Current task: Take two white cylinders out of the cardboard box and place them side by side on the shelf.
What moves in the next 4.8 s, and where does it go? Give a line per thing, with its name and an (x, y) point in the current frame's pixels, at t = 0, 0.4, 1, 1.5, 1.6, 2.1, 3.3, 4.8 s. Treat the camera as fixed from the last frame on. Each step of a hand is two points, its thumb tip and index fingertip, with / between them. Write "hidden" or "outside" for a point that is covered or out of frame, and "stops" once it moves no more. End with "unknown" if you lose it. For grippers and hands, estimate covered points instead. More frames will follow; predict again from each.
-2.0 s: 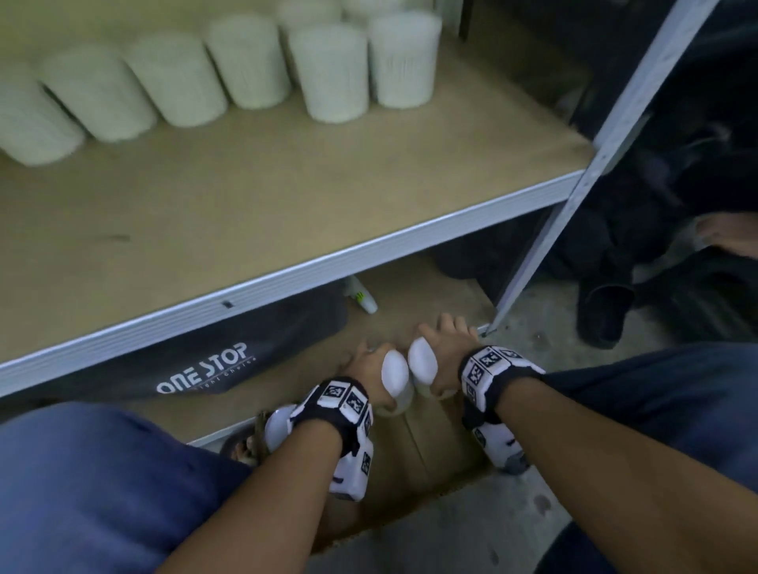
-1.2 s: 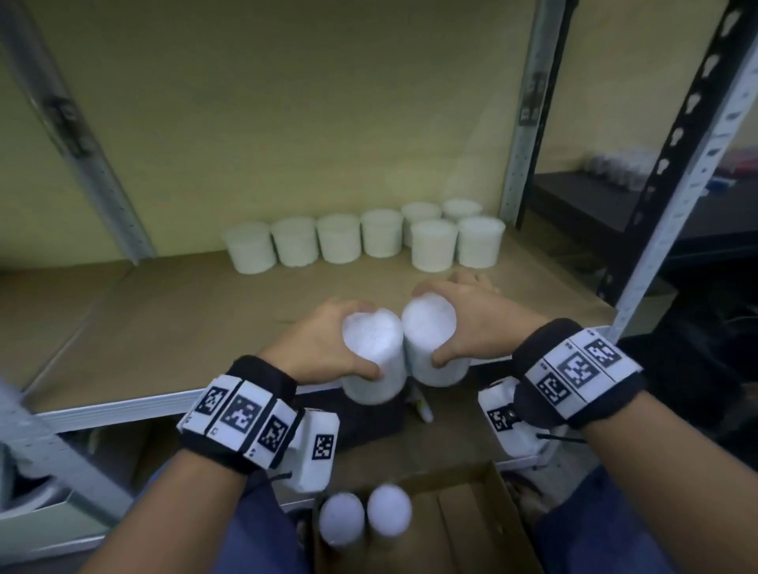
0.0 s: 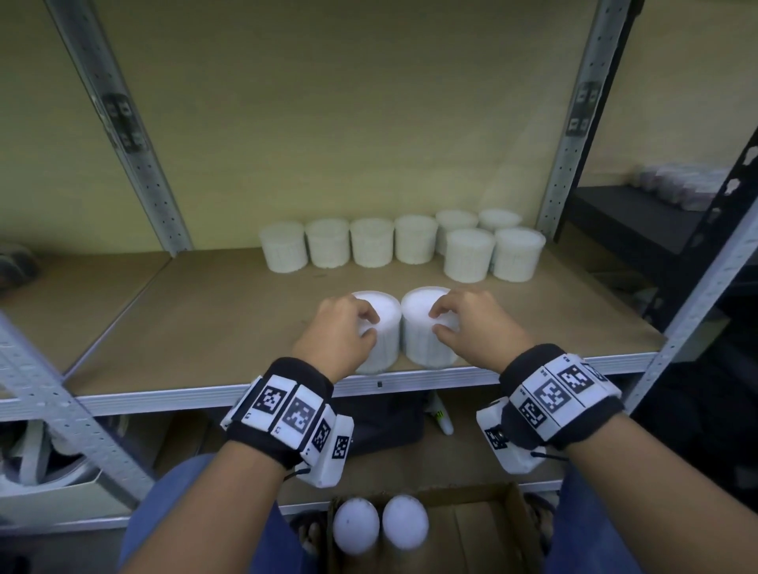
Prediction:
white cylindrical tub: (378, 330) (379, 310) (382, 269) (383, 261) (383, 260) (374, 259) stops
white cylindrical tub: (428, 325) (424, 307) (418, 268) (417, 260) stops
white cylindrical tub: (356, 528) (356, 528) (356, 528) (356, 528) (356, 528) (356, 528) (362, 521) (330, 457)
white cylindrical tub: (405, 524) (405, 524) (405, 524) (405, 524) (405, 524) (405, 524) (399, 529) (387, 454)
left hand: (371, 323)/(379, 315) (371, 302)/(379, 295) (375, 258)/(379, 256) (375, 253)/(379, 249) (377, 256)/(379, 247) (398, 322)/(397, 301) (370, 546)/(365, 494) (335, 480)/(329, 411)
right hand: (435, 322)/(429, 310) (430, 300)/(426, 291) (423, 257)/(421, 254) (423, 251)/(421, 247) (424, 257)/(421, 244) (438, 331)/(427, 312) (400, 543)/(396, 497) (373, 473)/(359, 420)

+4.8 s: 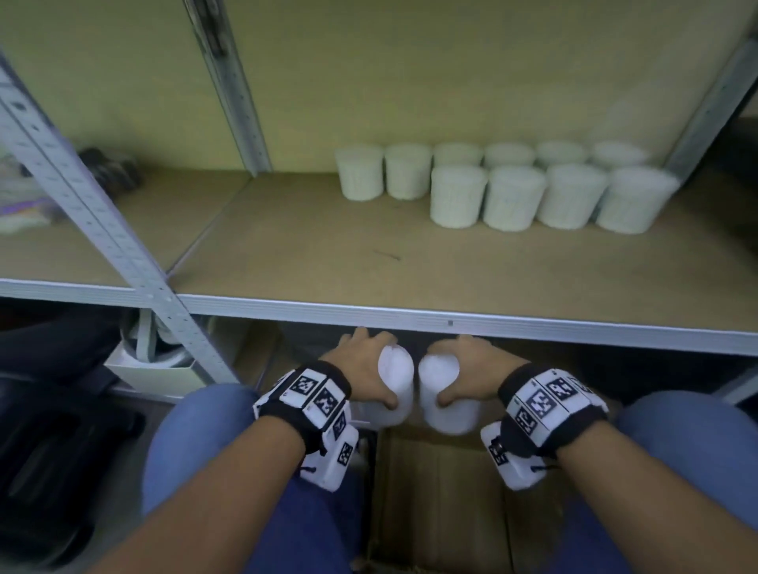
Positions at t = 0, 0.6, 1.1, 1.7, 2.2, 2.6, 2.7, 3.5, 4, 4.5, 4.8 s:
white cylindrical tub: (391, 385) (393, 281) (387, 270) (387, 269) (385, 266) (367, 237) (364, 230) (360, 201) (362, 198) (347, 195) (347, 195)
white cylindrical tub: (445, 392) (459, 288) (445, 269) (446, 269) (436, 261) (411, 231) (405, 222) (392, 192) (396, 187) (421, 181) (421, 181)
left hand: (397, 405)/(395, 342) (406, 293)/(393, 228) (402, 274)/(383, 232) (386, 267)/(388, 251) (377, 256)/(383, 246) (355, 227)/(363, 218) (353, 219)/(360, 211) (349, 189)/(354, 183) (362, 188)/(360, 173) (461, 158)/(457, 141) (538, 158)/(533, 139)
right hand: (434, 406)/(424, 356) (445, 305)/(439, 248) (433, 279)/(438, 237) (460, 273)/(448, 255) (450, 261)/(438, 246) (421, 229)/(412, 217) (415, 220)/(407, 208) (403, 190)/(398, 181) (408, 191)/(405, 170) (547, 163)/(545, 153) (635, 163)/(634, 155)

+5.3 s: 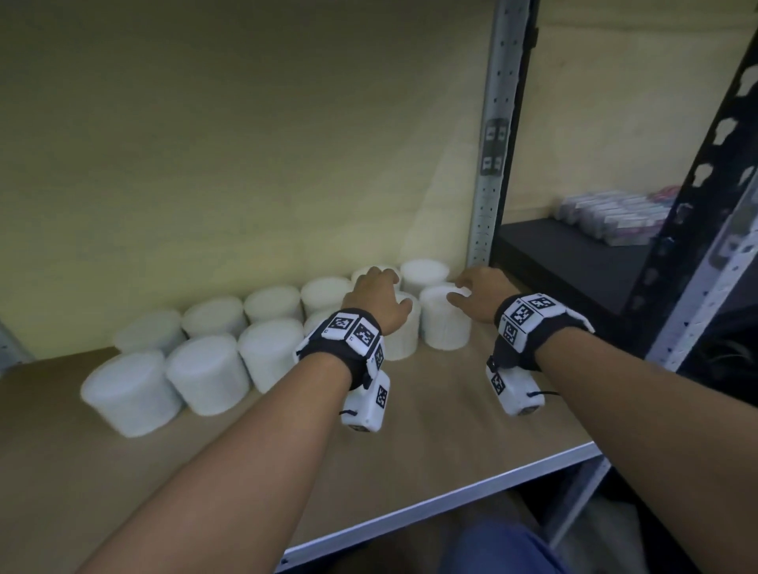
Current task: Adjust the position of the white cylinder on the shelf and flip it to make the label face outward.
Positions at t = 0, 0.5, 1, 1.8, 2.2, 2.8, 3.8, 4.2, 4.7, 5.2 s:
left hand: (410, 300)/(395, 278) (409, 307)/(392, 292) (408, 309)/(391, 295) (408, 309)/(392, 295) (408, 309)/(392, 296) (407, 310)/(393, 295) stops
right hand: (446, 295)/(458, 287) (430, 302)/(445, 288) (434, 303)/(443, 286) (430, 303)/(446, 287) (455, 302)/(436, 292) (438, 302)/(444, 285) (442, 306)/(437, 286) (433, 296)/(446, 281) (432, 304)/(442, 284) (432, 303)/(442, 283)

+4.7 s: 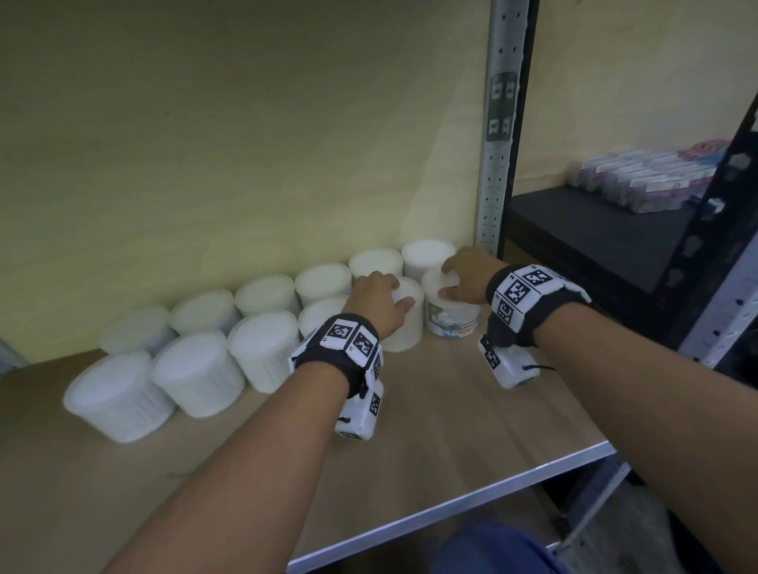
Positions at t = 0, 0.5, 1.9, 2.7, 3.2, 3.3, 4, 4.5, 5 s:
white cylindrical tub: (404, 317) (403, 316) (400, 316) (400, 315) (403, 316) (404, 315) (404, 314) (402, 314) (409, 331)
white cylindrical tub: (450, 305) (451, 305) (449, 304) (448, 305) (448, 306) (448, 305) (448, 305) (448, 305) (460, 320)
left hand: (411, 296)/(395, 281) (404, 300)/(399, 282) (397, 300)/(408, 277) (397, 301)/(404, 276) (416, 289)/(388, 277) (415, 289)/(388, 276) (414, 292)/(392, 276) (412, 294)/(395, 275) (422, 314)/(404, 292)
right hand: (437, 289)/(447, 265) (437, 288)/(447, 264) (437, 286)/(452, 269) (436, 285)/(452, 270) (436, 287)/(450, 269) (436, 287)/(450, 269) (438, 286)/(451, 268) (436, 289)/(450, 267) (445, 302)/(461, 281)

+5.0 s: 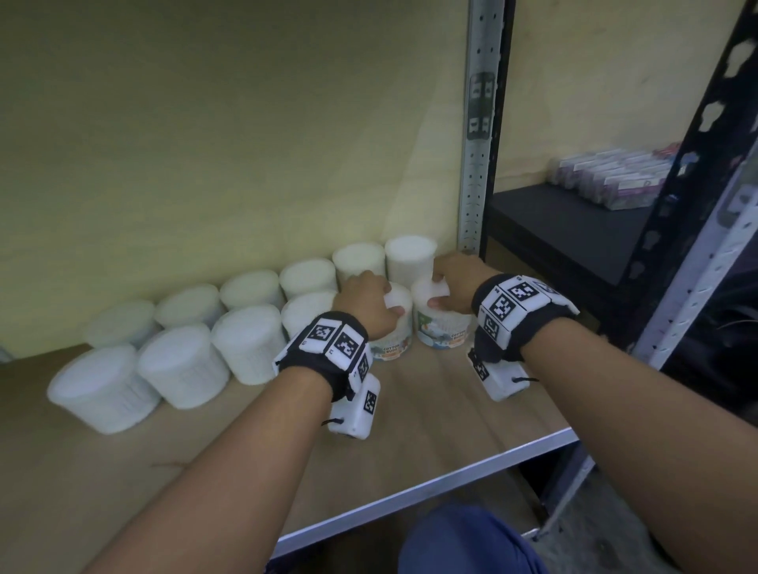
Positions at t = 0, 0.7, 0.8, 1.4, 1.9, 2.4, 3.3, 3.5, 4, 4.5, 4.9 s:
white cylindrical tub: (391, 324) (429, 391) (433, 399) (433, 412) (419, 419) stops
white cylindrical tub: (441, 314) (490, 371) (495, 377) (502, 382) (499, 422) stops
left hand: (401, 307)/(385, 286) (447, 371)/(428, 340) (453, 380)/(434, 348) (431, 375)/(428, 338) (266, 312)/(262, 290) (253, 319)/(242, 297) (265, 326)/(257, 306) stops
right hand: (424, 295)/(440, 275) (478, 363)/(484, 327) (483, 371)/(488, 333) (487, 361)/(485, 324) (341, 299)/(344, 285) (285, 315)/(311, 288) (318, 312)/(291, 298) (294, 315)/(308, 285) (312, 322)/(299, 292) (290, 326)/(312, 290) (307, 326)/(299, 296)

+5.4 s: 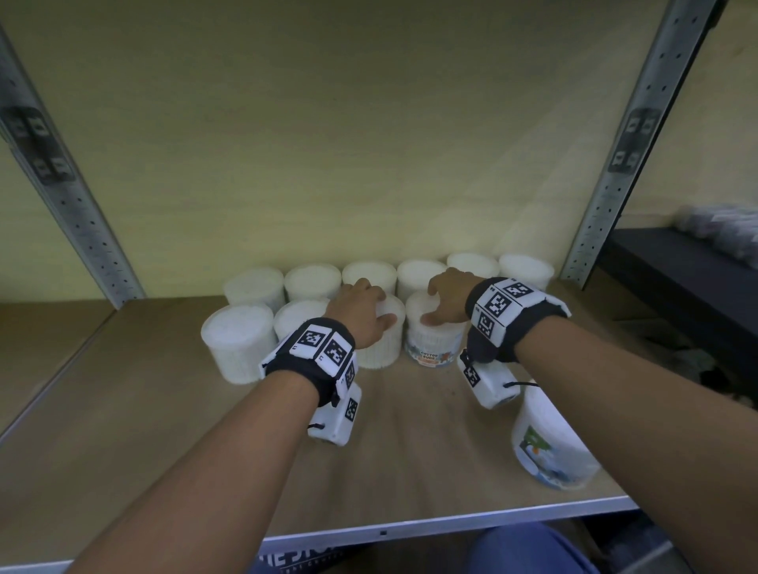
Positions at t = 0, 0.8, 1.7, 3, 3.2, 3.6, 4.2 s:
white cylindrical tub: (380, 335) (379, 335) (380, 332) (380, 332) (381, 334) (381, 368) (377, 428)
white cylindrical tub: (432, 331) (433, 330) (433, 331) (434, 331) (434, 335) (444, 369) (454, 431)
left hand: (394, 315)/(382, 294) (380, 320)/(393, 296) (372, 312)/(396, 289) (394, 314)/(381, 291) (394, 319)/(382, 295) (398, 352)/(387, 323) (401, 414)/(387, 375)
right hand: (419, 316)/(435, 290) (431, 321)/(426, 289) (431, 320)/(426, 289) (432, 321)/(427, 286) (431, 326)/(427, 291) (441, 362)/(433, 320) (454, 426)/(438, 371)

